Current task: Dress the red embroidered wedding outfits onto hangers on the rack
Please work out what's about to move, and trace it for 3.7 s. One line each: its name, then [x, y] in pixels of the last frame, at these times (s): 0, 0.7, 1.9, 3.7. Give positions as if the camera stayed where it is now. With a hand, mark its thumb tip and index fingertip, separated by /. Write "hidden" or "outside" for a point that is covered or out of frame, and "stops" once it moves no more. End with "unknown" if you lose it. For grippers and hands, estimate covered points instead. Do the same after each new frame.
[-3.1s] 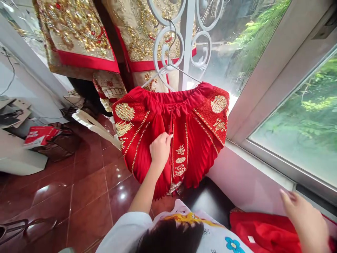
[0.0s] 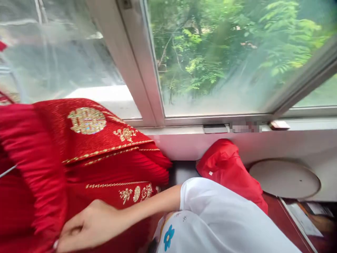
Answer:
red skirt with gold embroidery: [84, 172] hidden [86, 252] [210, 174]
right hand: outside/[63, 245] [19, 161]/[40, 119] [118, 147]/[116, 153] [206, 146]/[206, 139]

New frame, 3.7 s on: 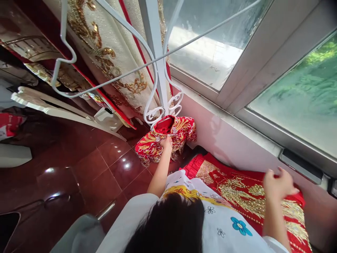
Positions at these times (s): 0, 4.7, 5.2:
red embroidered jacket: [166, 138] [227, 195] [227, 195]
left hand: [168, 135]/[169, 136] [140, 134]/[136, 135] [137, 134]/[132, 134]
right hand: [270, 171]/[275, 165] [234, 24]/outside unknown

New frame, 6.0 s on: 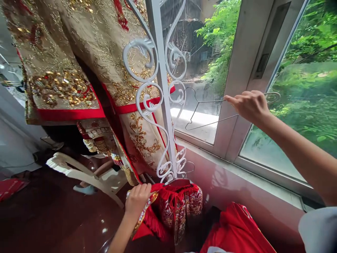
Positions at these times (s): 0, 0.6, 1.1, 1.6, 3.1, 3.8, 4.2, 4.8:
white wire hanger: [232, 107] [222, 126] [213, 134] stops
red skirt with white and gold floral panels: [171, 211] [159, 177] [162, 178] [156, 176] [160, 174] [163, 181] [162, 179] [160, 173]
red and black hanger: [179, 183] [141, 98] [151, 116] stops
left hand: [149, 189]/[147, 190] [106, 117]/[92, 127] [129, 140]/[115, 139] [158, 148]/[154, 149] outside [163, 159]/[165, 159] [161, 168]/[162, 167] [139, 177]/[139, 181]
right hand: [236, 101]/[227, 101] [216, 122]/[213, 123] [175, 141]/[180, 145] [164, 136]/[166, 141] [225, 233]/[213, 228] [166, 158]/[165, 164] [164, 168]/[166, 170] [179, 194]/[186, 199]

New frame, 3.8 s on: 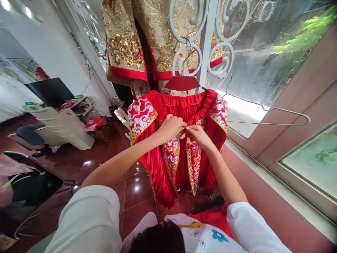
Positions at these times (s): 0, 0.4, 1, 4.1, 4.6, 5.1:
red skirt with white and gold floral panels: [178, 144] [178, 142] [177, 137] [172, 156] [176, 155] [193, 156]
red and black hanger: [182, 83] [182, 83] [182, 83] [187, 83] [183, 83] [190, 82]
left hand: [183, 127]/[185, 129] [179, 133]/[181, 134] [160, 131]/[160, 134] unknown
right hand: [186, 127]/[184, 133] [181, 134]/[183, 137] [188, 161]/[193, 167] [226, 91]/[225, 100] [227, 97]/[227, 106] [234, 108]/[233, 107]

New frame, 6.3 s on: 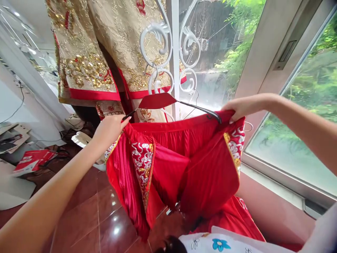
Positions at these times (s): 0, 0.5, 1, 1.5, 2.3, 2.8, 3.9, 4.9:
red skirt with white and gold floral panels: [176, 169] [181, 165] [181, 163] [165, 164] [164, 163] [162, 165] [173, 161] [171, 160]
left hand: [131, 118]/[127, 122] [132, 119]/[128, 124] [132, 121]/[126, 124] [129, 122]/[123, 121] [118, 132]/[118, 140] [108, 97]/[115, 112] [140, 114]/[129, 124] [136, 186]/[123, 181]
right hand: [230, 123]/[224, 122] [225, 100]/[221, 103] [225, 82]/[220, 86] [190, 139]/[188, 143] [164, 99]/[175, 106] [162, 102]/[178, 106] [182, 103]/[188, 107] [138, 143]/[143, 142]

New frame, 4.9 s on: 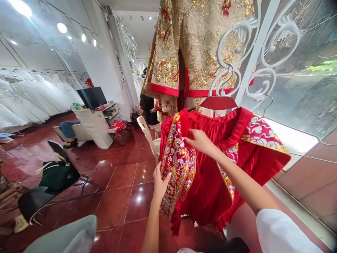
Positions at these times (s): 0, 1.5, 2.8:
red skirt with white and gold floral panels: [208, 165] [201, 166] [209, 161]
left hand: [169, 172]/[161, 163] [168, 112]/[169, 118] [174, 95]/[181, 104]
right hand: [184, 136]/[188, 137] [197, 117]/[206, 115] [271, 97]/[263, 114]

